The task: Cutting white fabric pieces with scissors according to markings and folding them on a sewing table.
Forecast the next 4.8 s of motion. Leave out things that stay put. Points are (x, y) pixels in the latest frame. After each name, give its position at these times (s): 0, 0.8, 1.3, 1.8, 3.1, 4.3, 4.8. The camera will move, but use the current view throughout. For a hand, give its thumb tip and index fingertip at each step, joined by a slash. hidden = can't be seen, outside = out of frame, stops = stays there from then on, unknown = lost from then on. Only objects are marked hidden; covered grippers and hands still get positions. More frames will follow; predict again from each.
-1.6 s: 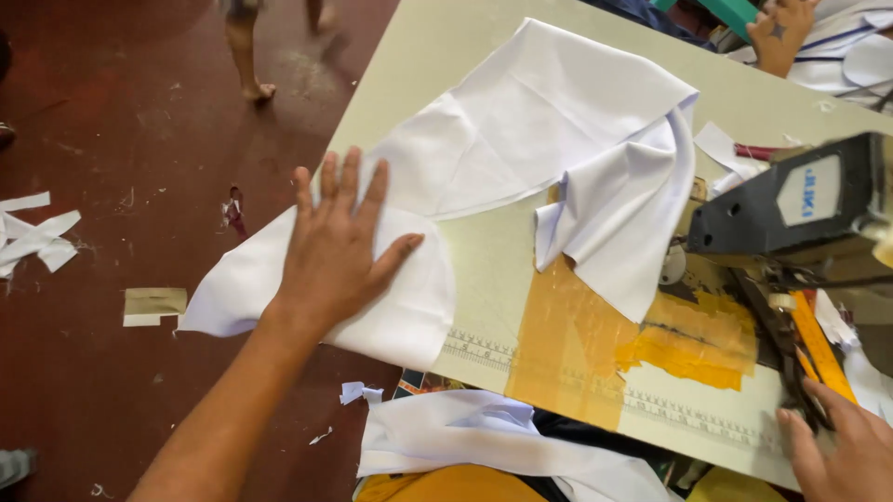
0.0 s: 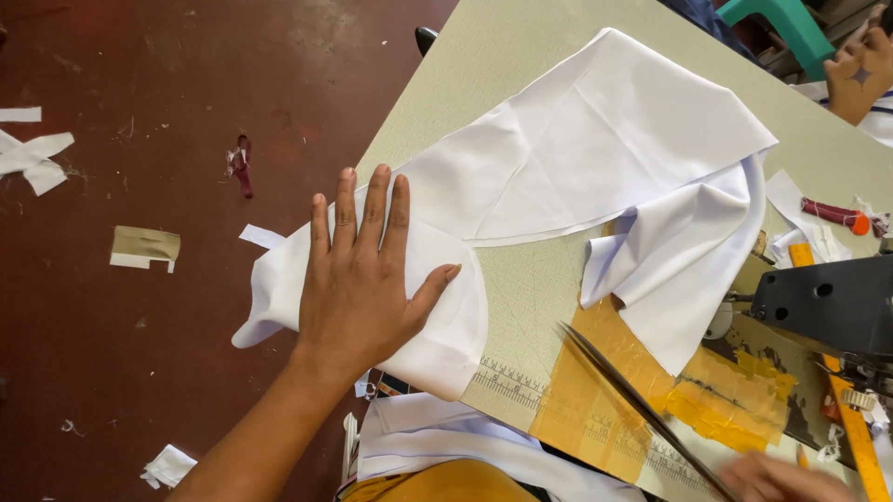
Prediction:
large black tailor's scissors: (663, 430) (521, 283) (496, 245) (789, 484) hidden hidden hidden
white fabric piece with curved edge: (384, 300) (384, 300) (384, 300) (428, 305) (603, 341) (638, 423) (672, 411)
left hand: (453, 267)/(400, 176) (453, 273)/(388, 178) (458, 277)/(394, 181) (539, 191)/(546, 174) (638, 320)/(631, 226) (623, 367)/(585, 368) outside
right hand: (717, 482)/(692, 436) (571, 342)/(548, 330) (542, 300)/(516, 294) outside outside outside outside

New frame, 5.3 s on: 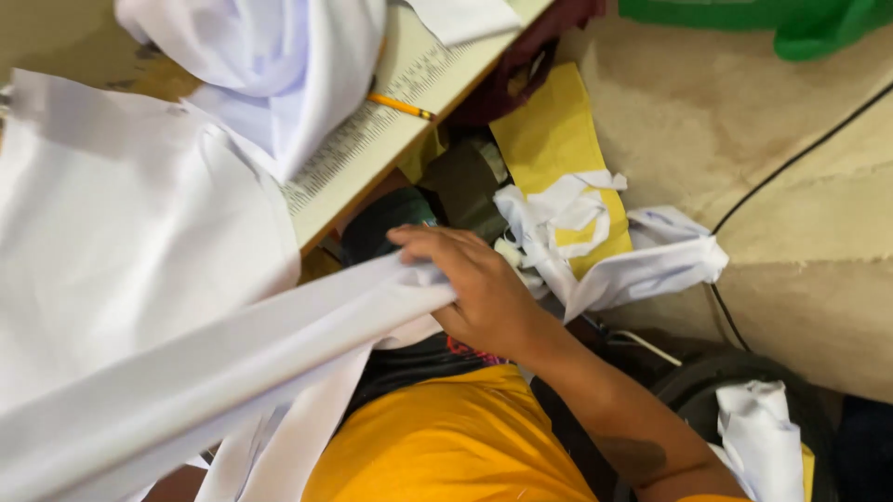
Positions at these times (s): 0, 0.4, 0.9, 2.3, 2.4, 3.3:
large crumpled white fabric remnant: (272, 70) (272, 70) (272, 70) (272, 70) (272, 70) (340, 22)
white fabric piece with curved edge: (209, 370) outside outside outside outside outside
left hand: (413, 108)/(386, 31) outside outside outside outside outside
right hand: (414, 287)/(393, 259) (273, 401)/(284, 394) (290, 401)/(281, 379) (34, 245)/(7, 215) (170, 171)/(160, 135) outside

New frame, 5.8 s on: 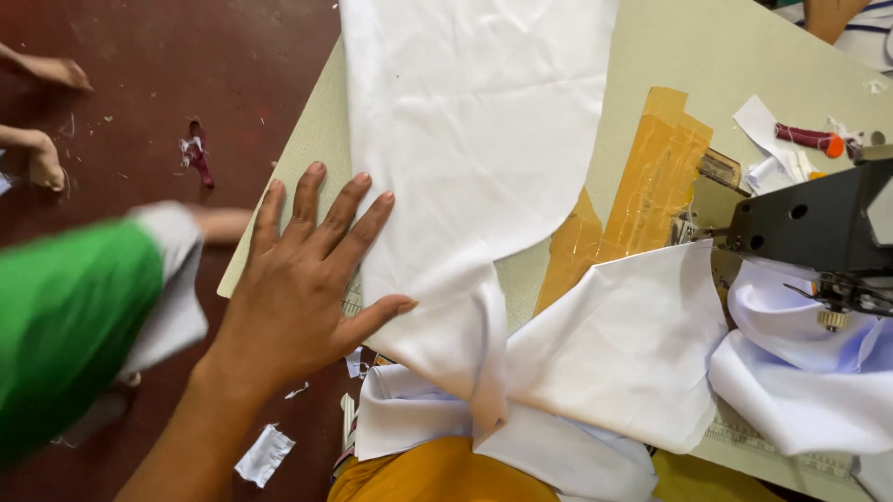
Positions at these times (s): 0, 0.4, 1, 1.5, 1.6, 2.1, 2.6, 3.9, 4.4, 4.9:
large black tailor's scissors: hidden (652, 368) (536, 330) (543, 324) (521, 327) (488, 321) (477, 321) (801, 399) (845, 439) (845, 439)
white fabric piece with curved edge: (628, 349) (628, 349) (628, 349) (628, 349) (628, 349) (628, 349) (628, 349) (628, 349) (640, 408) (669, 278)
left hand: (410, 306)/(388, 195) (386, 334)/(370, 220) (365, 356)/(354, 231) (365, 370)/(353, 233) (366, 372)/(354, 232) (369, 365)/(355, 233) (364, 358)/(359, 235) (616, 265)/(599, 207) (698, 475)/(690, 462) (616, 162)/(648, 182)

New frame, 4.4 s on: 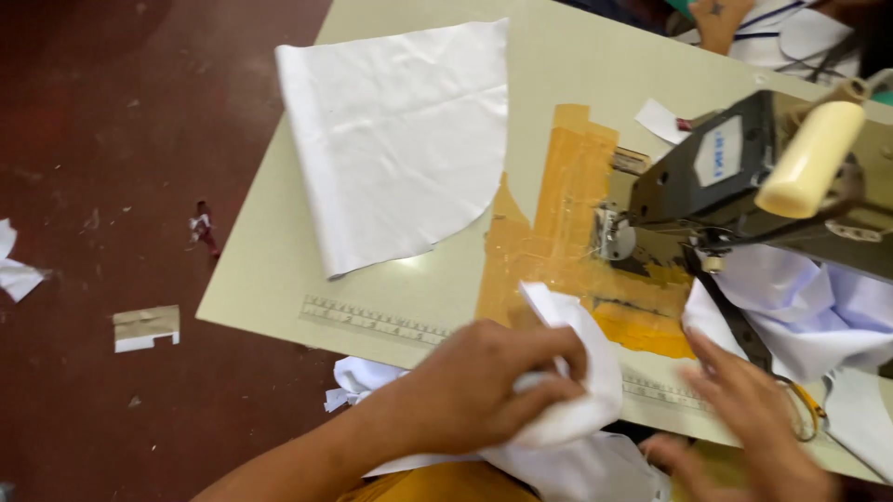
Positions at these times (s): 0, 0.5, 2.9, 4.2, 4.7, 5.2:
white fabric piece with curved edge: (572, 370) (573, 248) (472, 225) (518, 282) (466, 301) (500, 74)
white fabric piece with curved edge: (398, 139) (398, 139) (638, 201) (530, 260) (515, 275) (521, 67)
left hand: (576, 388)/(575, 383) (410, 129)/(427, 137) (441, 91)/(403, 105) (340, 250)/(355, 216) (280, 192)/(292, 184) outside
right hand: (657, 452)/(687, 366) (772, 414)/(753, 364) (668, 454)/(704, 377) (755, 301)/(744, 295) unknown

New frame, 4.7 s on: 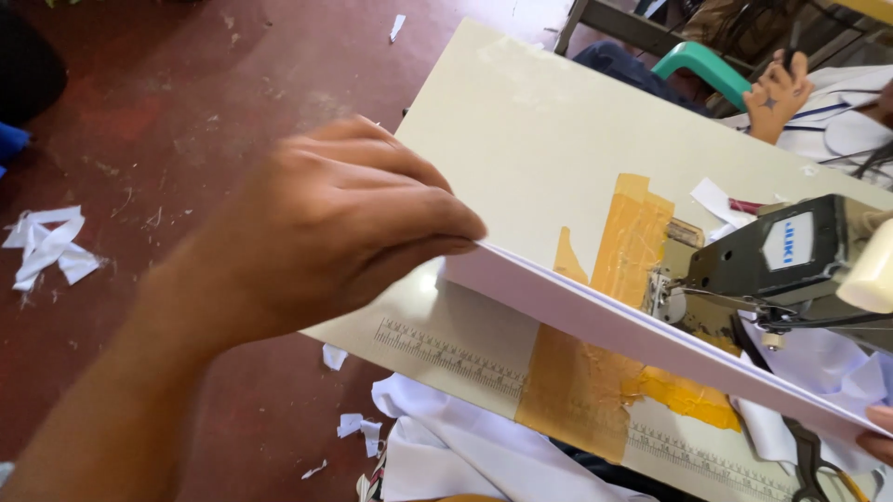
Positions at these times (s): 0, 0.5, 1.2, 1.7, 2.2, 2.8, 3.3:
white fabric piece with curved edge: (635, 332) (636, 157) hidden hidden hidden hidden hidden
white fabric piece with curved edge: (635, 318) (629, 146) (550, 232) (544, 227) stops
long white fabric panel: (495, 453) (495, 453) (495, 453) (495, 453) (513, 465) outside (530, 454)
left hand: (471, 229)/(472, 223) (438, 31)/(422, 41) (525, 235)/(524, 164) (499, 141)/(493, 108) (515, 216)/(520, 202) outside/(518, 476) (416, 375)/(416, 345)

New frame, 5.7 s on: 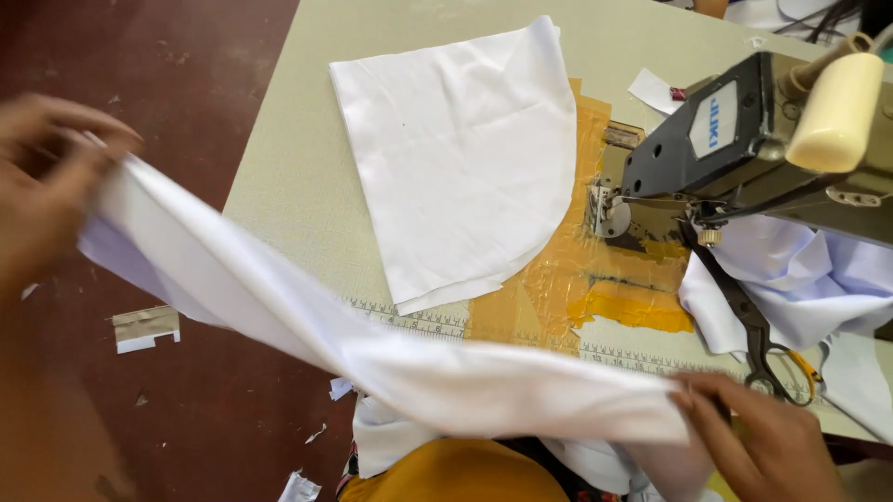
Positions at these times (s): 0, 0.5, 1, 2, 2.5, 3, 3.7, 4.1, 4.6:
white fabric piece with curved edge: (460, 160) (460, 160) (526, 96) (547, 78) stops
long white fabric panel: (377, 356) (418, 276) (395, 286) (377, 233) (416, 187) (422, 199) (442, 235) (463, 238) (448, 226)
right hand: (681, 404)/(670, 384) (576, 273)/(576, 259) (509, 136)/(514, 101) (544, 306)/(554, 282) (576, 368)/(573, 349) (555, 373)/(559, 355) (557, 334)/(581, 292) (621, 313)/(624, 304) (603, 338)/(599, 325)

